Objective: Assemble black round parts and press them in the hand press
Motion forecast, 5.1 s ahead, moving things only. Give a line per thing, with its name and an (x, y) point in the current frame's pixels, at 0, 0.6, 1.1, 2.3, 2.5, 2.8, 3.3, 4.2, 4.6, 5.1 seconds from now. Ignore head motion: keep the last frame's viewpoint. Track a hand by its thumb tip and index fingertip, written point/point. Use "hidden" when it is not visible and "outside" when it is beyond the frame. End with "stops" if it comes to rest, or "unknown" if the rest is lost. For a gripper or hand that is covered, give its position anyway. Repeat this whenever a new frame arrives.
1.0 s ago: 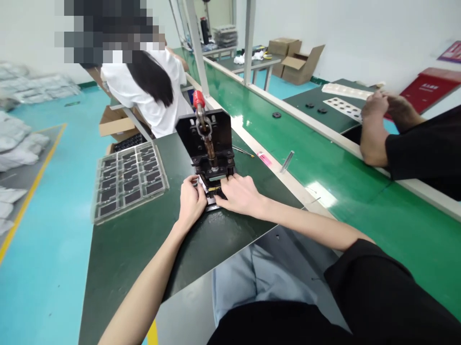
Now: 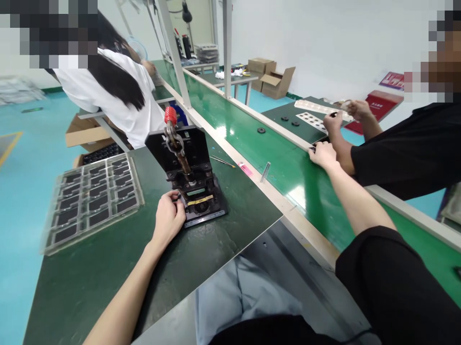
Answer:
black round part: (261, 130) (261, 130) (267, 151) (193, 244) (203, 239) (214, 244) (188, 259) (166, 273) (176, 270) (177, 269)
left hand: (181, 201)/(178, 195) (179, 199)/(176, 197) (179, 200)/(178, 196) (227, 230)/(227, 223) (228, 239)/(233, 222) (231, 249)/(236, 227) (241, 251)/(231, 228) stops
right hand: (307, 149)/(314, 145) (265, 149)/(267, 133) (271, 159)/(272, 154) (279, 204)/(276, 200) (302, 207)/(301, 200) (291, 212)/(289, 211) (223, 203)/(225, 204) (199, 202)/(200, 204) (199, 202)/(199, 205) (210, 196)/(215, 199)

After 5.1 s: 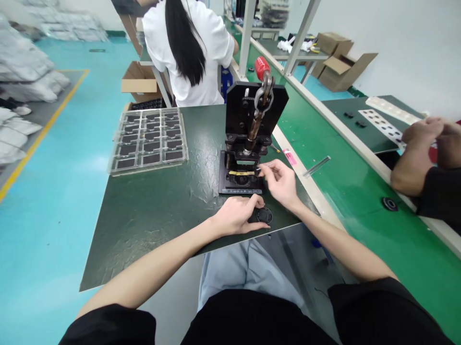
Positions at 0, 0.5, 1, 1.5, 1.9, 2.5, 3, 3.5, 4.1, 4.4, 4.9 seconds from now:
black round part: (262, 216) (261, 215) (261, 215) (260, 215) (262, 214) (263, 214) (263, 213) (262, 214) (253, 184) (243, 176) (245, 178)
left hand: (269, 229)/(261, 206) (269, 227)/(260, 203) (269, 227)/(260, 203) (269, 227)/(260, 203) (270, 228)/(259, 204) (271, 227)/(260, 204) (271, 226)/(260, 205) (270, 225)/(260, 204) (256, 196)/(244, 176) (245, 184)/(232, 168) (221, 137)/(209, 135)
right hand: (258, 168)/(258, 173) (266, 205)/(269, 213) (268, 205)/(268, 212) (264, 206)/(269, 215) (293, 188)/(297, 179) (277, 200)/(275, 203) (273, 204)/(273, 211) (269, 207)/(272, 215) (337, 205)/(332, 210) (336, 204)/(330, 209) (337, 203)/(329, 209)

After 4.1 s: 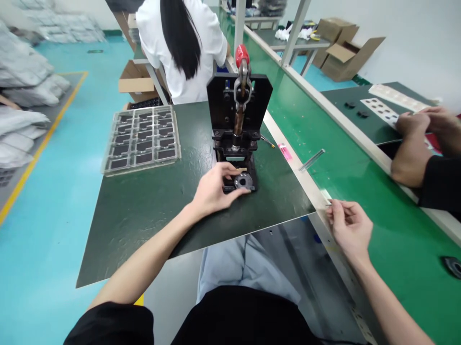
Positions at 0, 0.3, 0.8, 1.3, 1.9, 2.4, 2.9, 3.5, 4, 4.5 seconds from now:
red-handled press lever: (242, 56) (242, 56) (242, 56) (251, 22) (239, 138) (240, 142) (240, 58) stops
black round part: (243, 181) (233, 173) (236, 176) (236, 176) (236, 176) (236, 176) (236, 176) (238, 178) hidden hidden
left hand: (247, 193)/(234, 174) (237, 181)/(222, 165) (204, 135)/(192, 133) (274, 3)/(251, 42) (255, 129)/(243, 135) (253, 117)/(246, 123) (198, 102)/(205, 112) (203, 167)/(206, 164) (207, 173)/(210, 168) (206, 168)/(209, 165)
right hand: (330, 201)/(328, 206) (330, 200)/(325, 204) (330, 199)/(324, 204) (332, 203)/(323, 207) (325, 203)/(320, 207) (323, 202)/(321, 207) (299, 216)/(295, 211) (230, 179)/(238, 172) unknown

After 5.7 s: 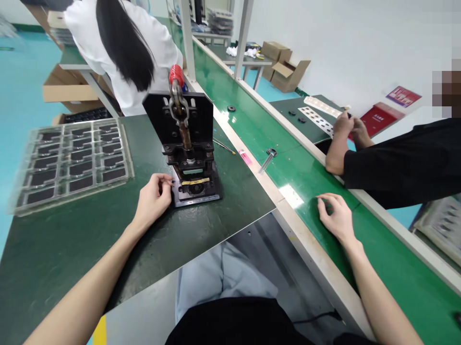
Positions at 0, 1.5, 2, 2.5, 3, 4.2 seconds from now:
black round part: (231, 108) (231, 108) (231, 108) (231, 108) (232, 118) (201, 240)
left hand: (167, 184)/(171, 182) (167, 185)/(173, 183) (167, 186)/(173, 185) (167, 184)/(174, 185) (166, 185)/(174, 185) (217, 231)/(228, 214)
right hand: (316, 200)/(314, 198) (280, 169)/(279, 164) (249, 145)/(247, 137) (240, 133)/(240, 125) (239, 132)/(233, 124) (246, 197)/(241, 193)

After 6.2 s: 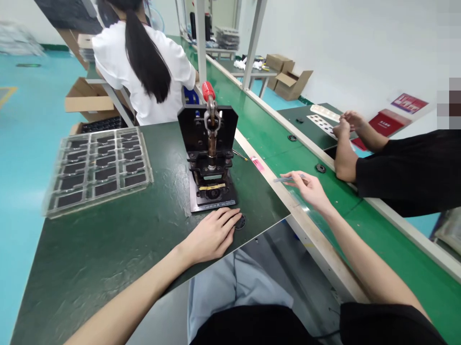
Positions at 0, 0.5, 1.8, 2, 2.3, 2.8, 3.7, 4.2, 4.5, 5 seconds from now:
thin metal ruler: (283, 179) (286, 192) stops
left hand: (233, 231)/(242, 217) (234, 230)/(242, 216) (234, 229)/(244, 215) (237, 230)/(245, 214) (242, 239)/(243, 217) (242, 240)/(238, 215) (228, 232)/(237, 215) (240, 233)/(234, 216) stops
right hand: (291, 174)/(284, 178) (294, 190)/(288, 191) (305, 203)/(301, 205) (292, 203)/(289, 203) (229, 188)/(230, 191) (212, 186)/(217, 190) (213, 187)/(217, 191) (219, 184)/(222, 189) (246, 202)/(251, 207) (244, 215)/(245, 221)

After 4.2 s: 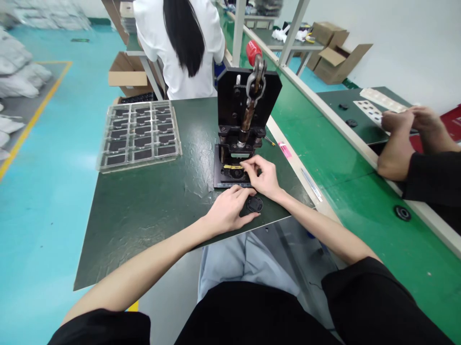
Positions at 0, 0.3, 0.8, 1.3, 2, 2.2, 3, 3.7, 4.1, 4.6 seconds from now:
right hand: (244, 162)/(245, 168) (270, 183)/(273, 190) (265, 196)/(265, 203) (264, 197)/(265, 204) (262, 198)/(269, 208) (262, 197)/(270, 207) (264, 194)/(261, 193) (260, 196)/(258, 200) (259, 197)/(261, 205) (334, 183)/(330, 186)

